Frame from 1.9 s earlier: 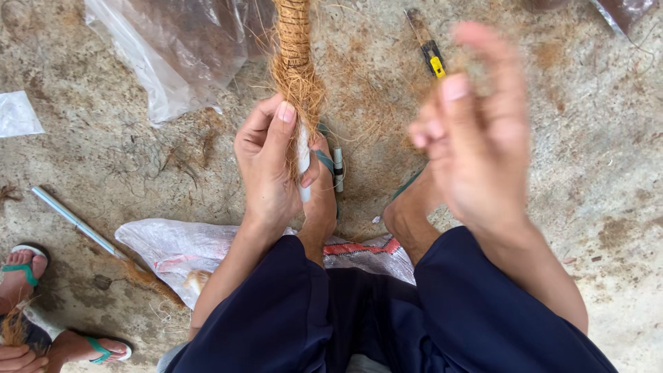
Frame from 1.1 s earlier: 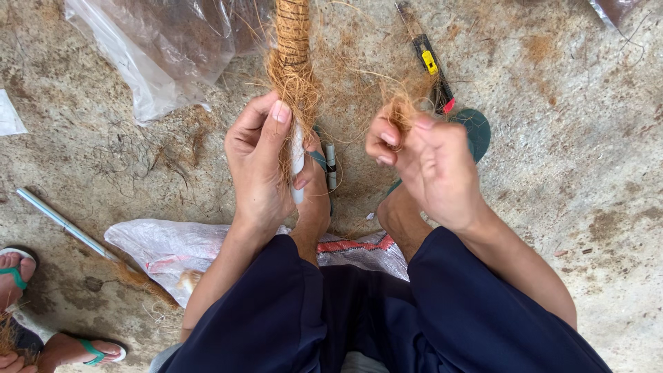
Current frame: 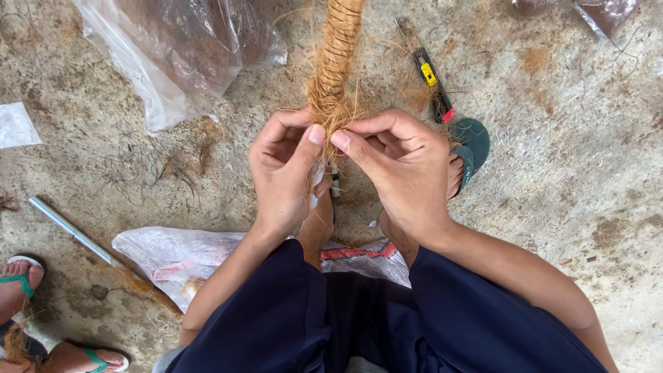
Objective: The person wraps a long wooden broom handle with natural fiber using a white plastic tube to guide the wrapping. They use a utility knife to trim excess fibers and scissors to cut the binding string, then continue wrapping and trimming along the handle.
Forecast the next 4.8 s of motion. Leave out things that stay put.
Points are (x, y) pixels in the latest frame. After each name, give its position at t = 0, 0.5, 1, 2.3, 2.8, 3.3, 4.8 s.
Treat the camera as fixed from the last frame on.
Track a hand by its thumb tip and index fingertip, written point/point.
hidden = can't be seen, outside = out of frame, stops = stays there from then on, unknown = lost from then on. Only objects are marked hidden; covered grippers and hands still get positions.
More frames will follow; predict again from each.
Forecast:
coir-wrapped white pole: (336, 62) (345, 63) (418, 72) (214, 95) (235, 101) (222, 87) (503, 6)
short plastic tube with black thread: (335, 179) (335, 179) (335, 179) (335, 179) (368, 142) (406, 99) (357, 62)
left hand: (315, 131)/(317, 122) (324, 141)/(326, 124) (347, 156)/(326, 125) (217, 102)/(218, 101) (235, 108)/(220, 105) (233, 117)/(217, 105) (373, 148)/(356, 101)
right hand: (340, 139)/(349, 127) (376, 120)/(376, 122) (360, 142)/(358, 119) (392, 190)/(385, 188) (347, 174)/(344, 153) (429, 112)/(430, 120) (355, 71)/(399, 126)

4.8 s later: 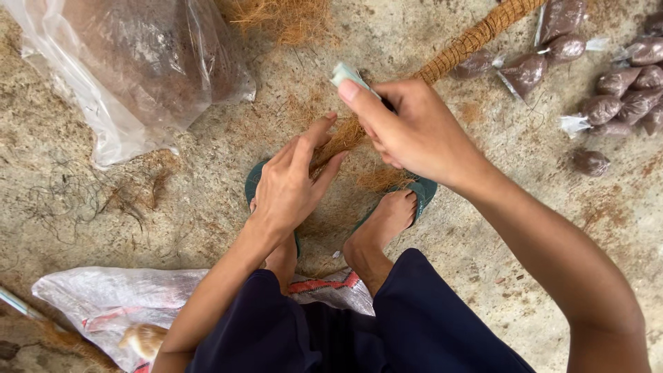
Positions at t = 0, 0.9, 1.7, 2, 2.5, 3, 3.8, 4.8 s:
coir-wrapped white pole: (454, 54) (368, 53) (333, 37) (332, 37) (532, 113) (494, 294) (512, 177) (417, 1)
short plastic tube with black thread: (360, 87) (434, 186) (485, 191) (465, 157) (425, 112) (508, 147) (642, 32) (507, 217)
left hand: (340, 156)/(330, 113) (312, 136)/(303, 101) (289, 126)/(275, 94) (292, 126)/(284, 98) (333, 203)/(337, 181) (305, 233)/(325, 220) (398, 180)/(408, 154) (355, 77)/(352, 47)
right hand: (344, 90)/(374, 141) (407, 179)/(404, 187) (453, 173)/(445, 187) (436, 149)/(430, 168) (402, 114)/(401, 129) (474, 151)/(465, 166) (577, 49)/(543, 87) (465, 199)/(471, 225)

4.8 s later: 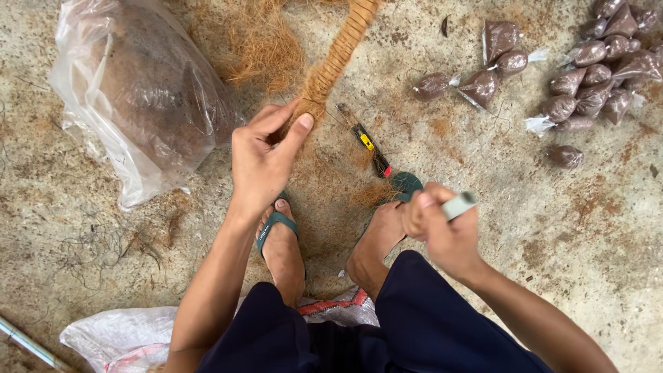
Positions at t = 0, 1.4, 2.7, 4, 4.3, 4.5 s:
coir-wrapped white pole: (340, 52) (465, 258) (321, 80) (280, 96) (281, 105) (321, 115)
short plastic tube with black thread: (456, 207) (456, 85) (420, 240) (514, 180) (533, 186) (478, 159)
left hand: (304, 113)/(301, 92) (318, 236)/(337, 221) (307, 116)/(306, 99) (265, 133)/(282, 130) (263, 139)/(282, 136) (291, 160)/(310, 153)
right hand: (421, 199)/(432, 221) (445, 59)/(464, 92) (395, 224)/(402, 237) (460, 174)/(465, 173) (482, 158)/(486, 161) (448, 143)/(451, 149)

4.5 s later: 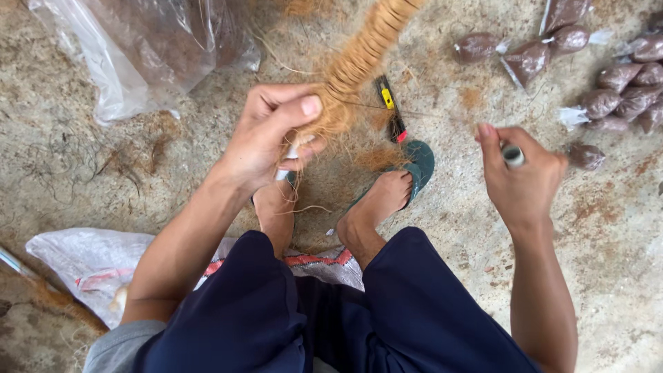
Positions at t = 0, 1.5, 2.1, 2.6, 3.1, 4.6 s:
coir-wrapped white pole: (360, 57) (508, 9) outside outside outside (494, 95)
short plastic tube with black thread: (511, 155) outside (442, 231) (505, 154) (530, 133) (443, 66)
left hand: (311, 105)/(334, 102) (382, 69)/(385, 31) (359, 23)/outside (326, 42)/(337, 23) (361, 96)/(372, 90) (384, 182)/(398, 173)
right hand: (484, 129)/(484, 137) (607, 93)/(607, 166) (414, 200)/(430, 231) (479, 121)/(486, 163) (499, 101)/(502, 147) (409, 44)/(428, 82)

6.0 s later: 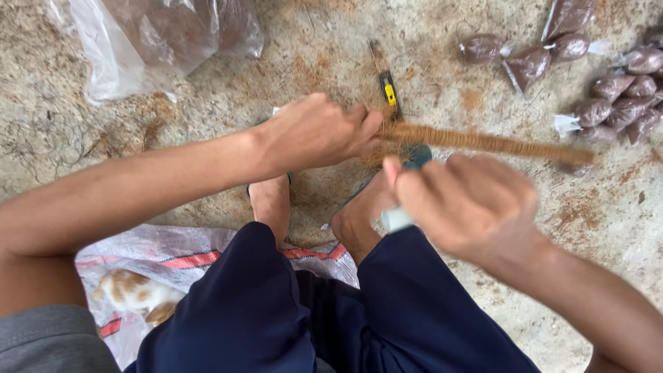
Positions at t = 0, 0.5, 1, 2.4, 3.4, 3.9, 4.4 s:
coir-wrapped white pole: (461, 141) outside (416, 59) (512, 155) (434, 66) (432, 72) (414, 63)
short plastic tube with black thread: (399, 218) (427, 200) (429, 120) (402, 185) (440, 152) (441, 142) (439, 152)
left hand: (375, 141)/(358, 113) (344, 61)/(327, 69) (347, 110)/(357, 148) (375, 156)/(377, 131) (378, 132)/(382, 122) (377, 126)/(400, 114) (368, 108)/(369, 119)
right hand: (382, 171)/(418, 184) (403, 155)/(422, 191) (398, 107)/(415, 132) (384, 161)/(408, 179) (401, 134)/(420, 170) (397, 135)/(401, 125) (395, 126)/(408, 138)

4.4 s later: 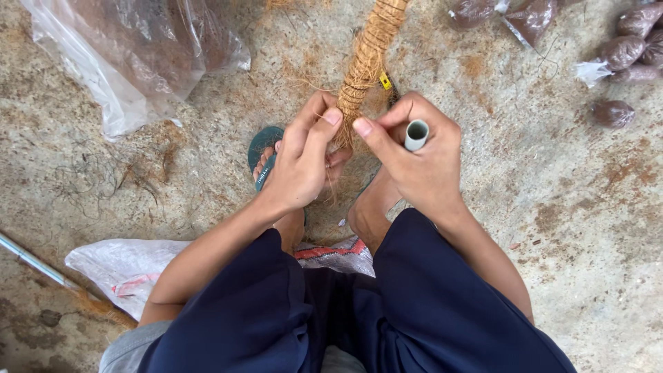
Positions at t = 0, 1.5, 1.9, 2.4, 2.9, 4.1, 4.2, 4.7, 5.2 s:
coir-wrapped white pole: (368, 57) (401, 63) (382, 60) (397, 71) (379, 73) (383, 77) (388, 73) (368, 76) (397, 83)
short plastic tube with black thread: (415, 136) (402, 122) (407, 120) (403, 113) (411, 122) (391, 115) (389, 115) (398, 127) (393, 128)
left hand: (335, 110)/(342, 120) (348, 123)/(359, 134) (338, 119)/(351, 155) (341, 118)/(353, 140) (333, 119)/(347, 152) (342, 121)/(353, 143) (346, 123)/(352, 134) (333, 121)/(341, 128) (347, 121)/(360, 132)
right hand: (365, 121)/(382, 130) (364, 117)/(372, 117) (375, 123)/(389, 123) (370, 113)/(370, 101) (371, 127)/(385, 124) (362, 119)/(363, 102) (361, 118)/(369, 101) (364, 135)/(375, 131) (364, 128)/(368, 115)

